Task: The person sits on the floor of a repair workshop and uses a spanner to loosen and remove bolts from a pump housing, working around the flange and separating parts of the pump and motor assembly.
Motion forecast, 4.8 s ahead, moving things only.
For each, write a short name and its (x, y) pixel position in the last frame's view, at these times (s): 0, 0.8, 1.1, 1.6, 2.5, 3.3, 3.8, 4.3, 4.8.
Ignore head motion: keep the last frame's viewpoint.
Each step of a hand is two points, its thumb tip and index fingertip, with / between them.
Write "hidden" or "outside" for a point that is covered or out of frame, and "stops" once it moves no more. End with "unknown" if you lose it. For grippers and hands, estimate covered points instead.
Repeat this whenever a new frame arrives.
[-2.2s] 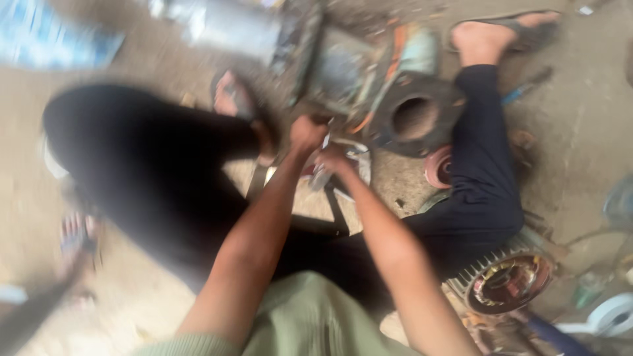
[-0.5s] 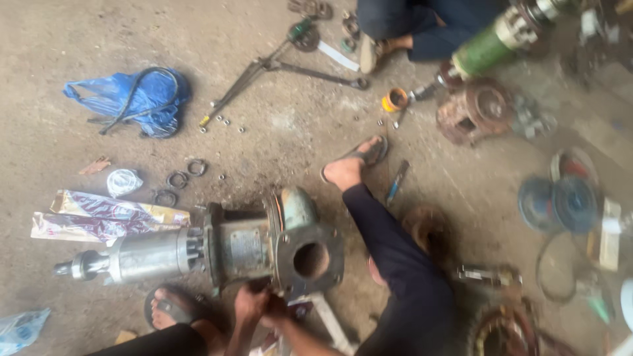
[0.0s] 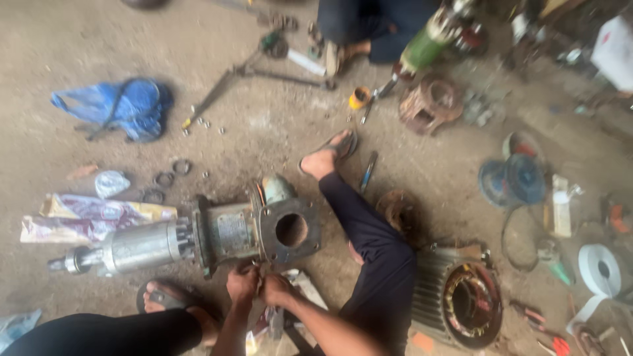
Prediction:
silver open-ended spanner: (260, 284) (261, 281) (261, 280) (265, 277) hidden (273, 264) (269, 275) (271, 270) (272, 265)
left hand: (256, 265)/(249, 263) (266, 266)/(267, 262) (264, 268)/(265, 263) (263, 267)/(259, 263) (273, 259)/(266, 261) (276, 261)/(273, 267) (269, 275)/(266, 261) (265, 275)/(258, 268) (274, 258)/(269, 262)
right hand: (258, 288)/(262, 286) (264, 267)/(264, 266) (259, 276)/(260, 281) (259, 278)/(262, 278) (258, 293)/(264, 303) (266, 275)/(263, 276) (243, 286)/(252, 280) (248, 301)/(252, 308) (270, 275)/(268, 282)

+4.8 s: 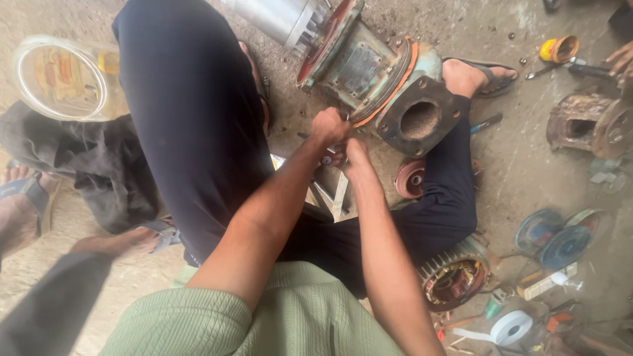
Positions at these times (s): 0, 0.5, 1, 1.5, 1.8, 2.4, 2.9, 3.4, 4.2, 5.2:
silver open-ended spanner: (346, 127) (342, 133) (331, 152) hidden hidden hidden (346, 133) (487, 115) (512, 44) (554, 6)
pump housing with rotor assembly: (351, 61) (351, 61) (351, 61) (351, 61) (351, 61) (351, 61) (350, 55) (353, 58) (366, 29) (374, 16)
left hand: (350, 122)/(340, 120) (346, 129)/(336, 123) (337, 136)/(332, 128) (349, 96)/(342, 107) (440, 97)/(434, 65) (422, 88)/(414, 66) (326, 17)/(325, 19) (330, 46)/(319, 44) (354, 2)/(344, 9) outside
right hand: (341, 134)/(335, 137) (334, 127)/(329, 140) (317, 144)/(327, 139) (317, 125)/(324, 127) (315, 126)/(318, 128) (313, 131)/(312, 132) (338, 141)/(341, 145) (463, 124)/(464, 125) (504, 41)/(526, 44) outside/(546, 4)

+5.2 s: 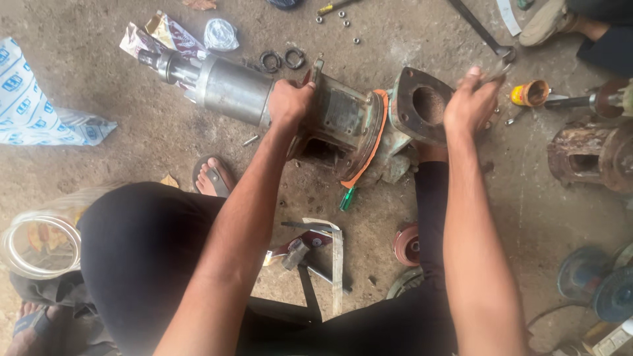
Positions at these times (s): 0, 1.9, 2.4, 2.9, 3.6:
silver open-ended spanner: (493, 77) hidden hidden hidden (446, 215)
pump housing with rotor assembly: (326, 114) (325, 105) (335, 96) (346, 87) (342, 61)
small steel bolt: hidden hidden (283, 130) (310, 144) (325, 148)
right hand: (470, 73)/(485, 75) (428, 61)/(444, 58) unknown

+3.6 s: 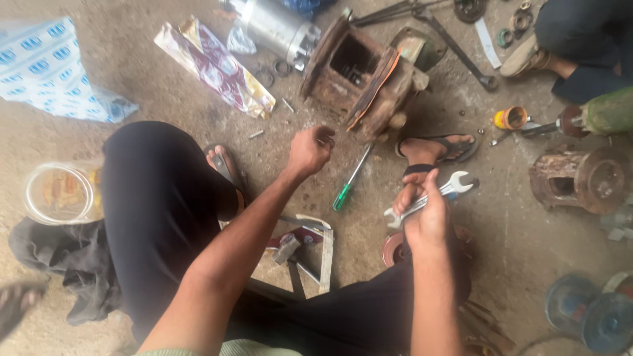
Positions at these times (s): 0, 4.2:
silver open-ended spanner: (429, 199) (418, 184)
right hand: (438, 171)/(409, 181) (423, 164)/(402, 172)

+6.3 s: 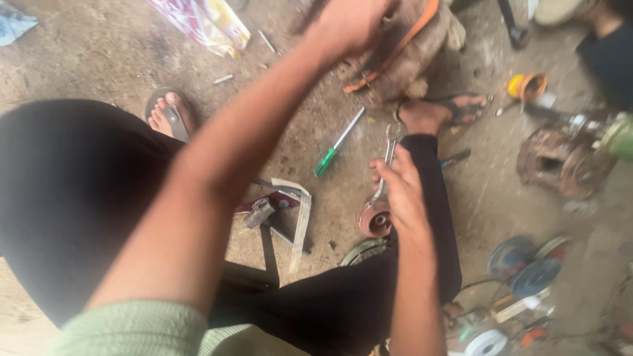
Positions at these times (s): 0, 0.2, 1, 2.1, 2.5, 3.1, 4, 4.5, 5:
silver open-ended spanner: (385, 168) (396, 136) (449, 19) (424, 51) (466, 27) (406, 69) (488, 5) (466, 81) (471, 74)
small steel bolt: hidden hidden (407, 38) (391, 33) (391, 37) (390, 33) (388, 35) hidden hidden
right hand: (381, 159)/(384, 140) (396, 138)/(400, 117) outside (429, 33)/(418, 45) (499, 10)/(471, 26) (413, 71)/(405, 71) outside/(513, 18) (501, 68)/(478, 77) (513, 75)/(488, 80)

